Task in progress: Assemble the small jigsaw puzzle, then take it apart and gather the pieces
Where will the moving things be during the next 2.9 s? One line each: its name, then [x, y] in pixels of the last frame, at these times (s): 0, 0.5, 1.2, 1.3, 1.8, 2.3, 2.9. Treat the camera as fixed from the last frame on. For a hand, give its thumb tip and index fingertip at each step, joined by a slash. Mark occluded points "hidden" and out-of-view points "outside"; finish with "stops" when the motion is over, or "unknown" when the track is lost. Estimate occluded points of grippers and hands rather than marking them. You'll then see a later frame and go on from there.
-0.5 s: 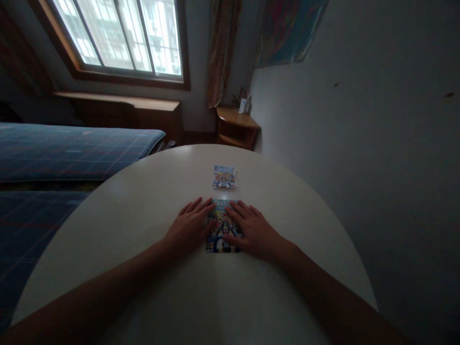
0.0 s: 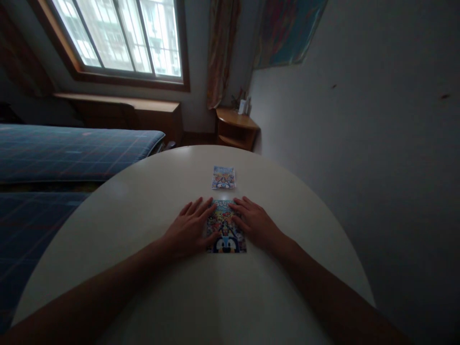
small colorful jigsaw puzzle: [226, 226] [225, 227] [223, 223] [225, 222] [266, 202] [261, 179] [262, 179]
left hand: [219, 232]/[217, 206] [217, 225]/[218, 207] [208, 214]/[213, 204] [203, 209]/[210, 202] [206, 213]/[206, 199] [215, 212]/[212, 193] [212, 206]/[211, 190]
right hand: [232, 218]/[229, 205] [233, 220]/[230, 206] [215, 250]/[211, 223] [209, 261]/[201, 235] [251, 221]/[238, 209] [250, 191]/[245, 180] [231, 211]/[239, 190]

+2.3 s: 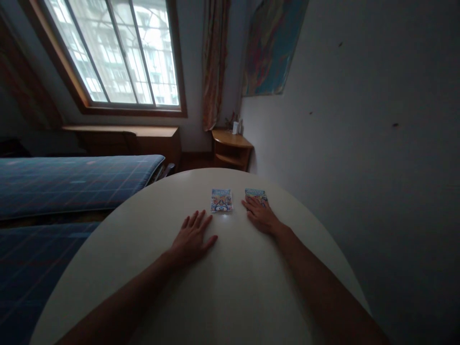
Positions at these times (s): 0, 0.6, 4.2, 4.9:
small colorful jigsaw puzzle: [257, 200] [257, 200] [248, 226] [240, 235]
left hand: [216, 236]/[212, 217] [213, 230]/[211, 213] [234, 216]/[232, 201] [227, 233]/[233, 231]
right hand: [248, 212]/[242, 201] [231, 233]/[237, 211] [248, 220]/[250, 220] [242, 239]/[236, 225]

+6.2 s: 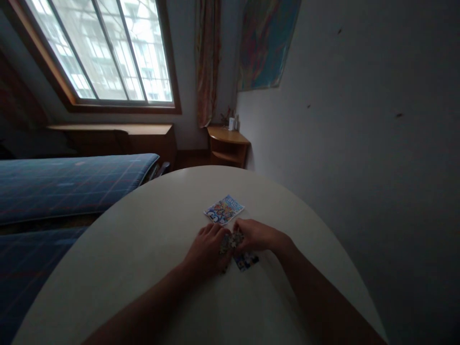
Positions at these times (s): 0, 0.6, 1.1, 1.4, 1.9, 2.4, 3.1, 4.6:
small colorful jigsaw puzzle: [236, 248] [234, 254] [233, 255] [230, 258] [228, 258] [228, 268] [225, 268] [221, 275]
left hand: [230, 249]/[231, 237] [221, 230]/[224, 231] [225, 250]/[228, 236] [219, 275]/[220, 255] [212, 262]/[219, 249] [207, 274]/[212, 256] [205, 268]/[212, 251] [192, 272]/[201, 265]
right hand: [237, 255]/[235, 236] [232, 234]/[223, 227] [251, 280]/[239, 246] [247, 277]/[238, 256] [242, 270]/[242, 266] [232, 262]/[226, 255] [229, 256]/[227, 254] [223, 254]/[217, 255]

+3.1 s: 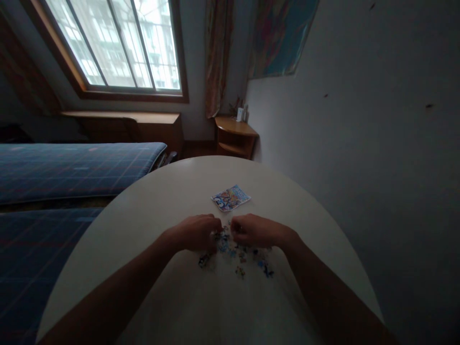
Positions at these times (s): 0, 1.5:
left hand: [213, 248]/[220, 234] [201, 251]/[209, 245]
right hand: [237, 239]/[234, 238] [231, 237]/[224, 237]

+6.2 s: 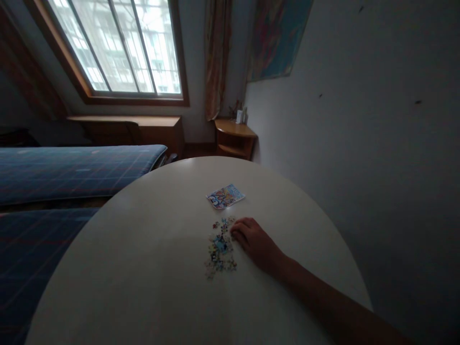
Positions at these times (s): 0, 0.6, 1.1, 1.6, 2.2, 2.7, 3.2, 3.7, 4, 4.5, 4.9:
small colorful jigsaw puzzle: [221, 248] [215, 243] [223, 236] [229, 234] [228, 235] [234, 236] [231, 236] [206, 237] [186, 219] [184, 208] [183, 203]
right hand: [233, 233]/[230, 233] [217, 237]/[214, 232] [232, 243]/[228, 229] [245, 217]/[241, 215] [238, 228]/[234, 226] [240, 250]/[236, 215] [236, 265]/[230, 219] [202, 267]/[208, 215] [174, 238]/[181, 211] [195, 200]/[191, 193] [231, 199]/[223, 198]

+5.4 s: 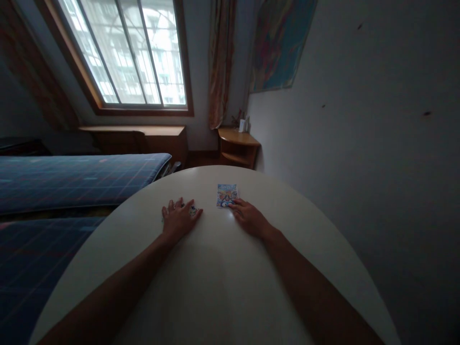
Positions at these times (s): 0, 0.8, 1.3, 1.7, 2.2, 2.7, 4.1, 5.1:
small colorful jigsaw puzzle: [183, 212] [176, 213] [176, 213] [176, 213] [176, 213] [174, 213] [214, 217] [209, 218]
puzzle reference picture card: [227, 196] [219, 185] stops
left hand: [200, 210]/[192, 201] [206, 212]/[210, 205] [219, 211]/[222, 203] [220, 213]/[223, 204] [220, 213]/[224, 204] [209, 207]/[208, 198] [207, 204]/[204, 198] [198, 198]/[196, 198]
right hand: [235, 212]/[228, 205] [227, 218]/[226, 207] [225, 212]/[224, 202] [228, 208]/[226, 202] [228, 209]/[225, 201] [227, 210]/[225, 201] [229, 207]/[225, 202] [225, 209]/[221, 206]

